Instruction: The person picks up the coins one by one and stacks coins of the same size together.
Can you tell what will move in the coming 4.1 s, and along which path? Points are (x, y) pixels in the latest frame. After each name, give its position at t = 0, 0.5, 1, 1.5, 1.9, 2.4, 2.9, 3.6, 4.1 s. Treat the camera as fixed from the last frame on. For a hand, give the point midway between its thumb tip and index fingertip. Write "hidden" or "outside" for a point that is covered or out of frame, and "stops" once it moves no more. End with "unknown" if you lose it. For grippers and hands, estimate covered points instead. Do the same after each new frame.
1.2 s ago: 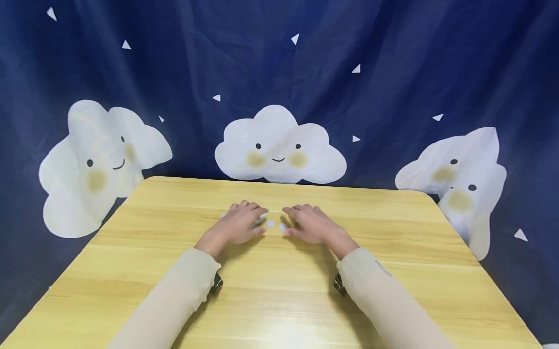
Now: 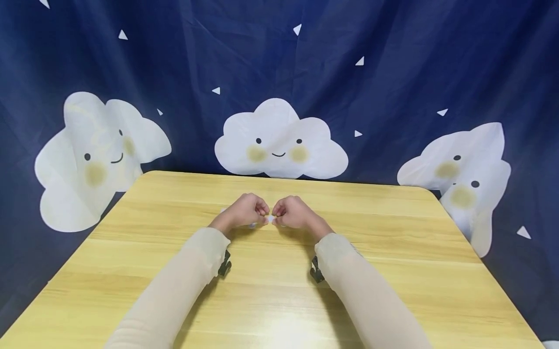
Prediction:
silver coin: (271, 220) (271, 220) (270, 222) (269, 225) (268, 228) (268, 233) (269, 242) (271, 252) (272, 252)
left hand: (266, 219) (267, 220) (265, 222) (264, 226) (263, 230) (263, 235) (264, 244) (266, 254) (266, 255)
right hand: (272, 220) (271, 221) (270, 223) (269, 226) (268, 229) (269, 234) (270, 242) (273, 253) (274, 255)

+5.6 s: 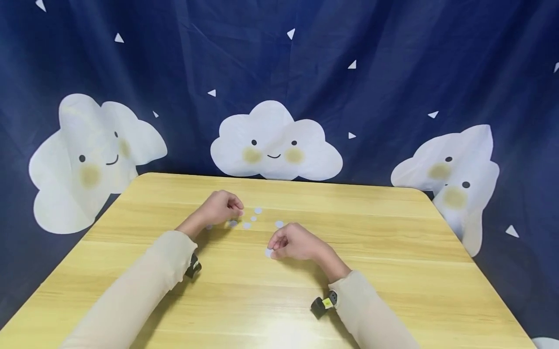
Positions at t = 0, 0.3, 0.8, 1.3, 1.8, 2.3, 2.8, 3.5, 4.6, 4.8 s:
silver coin: (240, 213) (240, 213) (239, 213) (239, 213) (239, 212) (243, 210) (250, 217) (254, 239) (267, 252) (267, 253)
left hand: (239, 213) (237, 212) (235, 214) (235, 214) (236, 212) (238, 208) (244, 216) (248, 240) (263, 252) (262, 253)

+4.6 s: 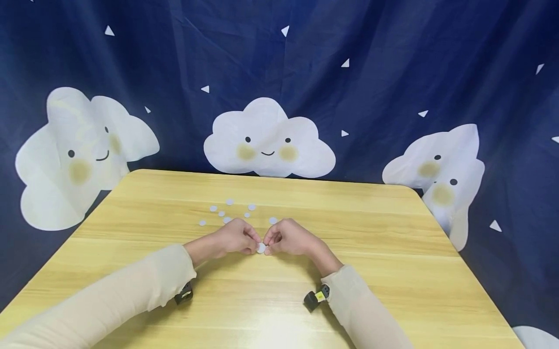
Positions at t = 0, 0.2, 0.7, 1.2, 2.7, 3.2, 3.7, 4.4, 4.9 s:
right hand: (263, 251) (263, 251) (263, 251) (263, 251) (267, 238) (275, 223) stops

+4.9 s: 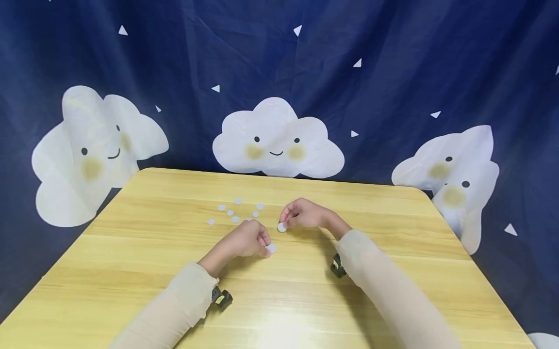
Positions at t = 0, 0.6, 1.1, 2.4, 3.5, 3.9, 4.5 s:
silver coin: (282, 227) (284, 241) (277, 250) (273, 248) stops
right hand: (281, 226) (283, 239) (278, 248) (277, 246) (273, 252) stops

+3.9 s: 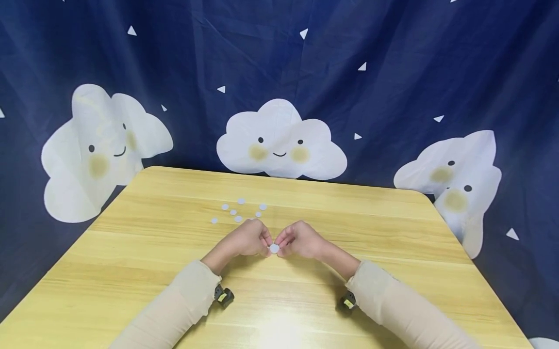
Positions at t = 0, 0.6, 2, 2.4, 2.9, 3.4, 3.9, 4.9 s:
left hand: (268, 253) (267, 253) (257, 231) (256, 214) (258, 207) stops

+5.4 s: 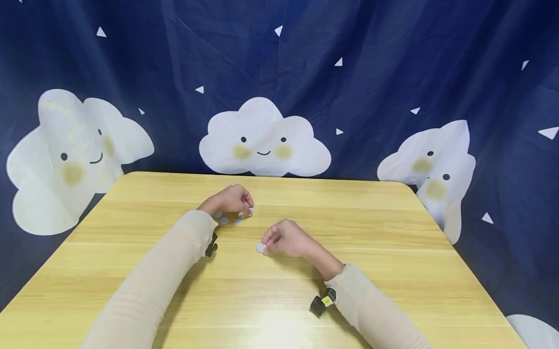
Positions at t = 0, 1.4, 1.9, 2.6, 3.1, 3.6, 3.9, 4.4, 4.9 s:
silver coin: (251, 210) (254, 209) (254, 209) (257, 225) (254, 234) (258, 243) stops
left hand: (249, 211) (252, 209) (250, 208) (253, 223) (249, 233) (252, 242) (254, 245) (255, 246) (251, 249)

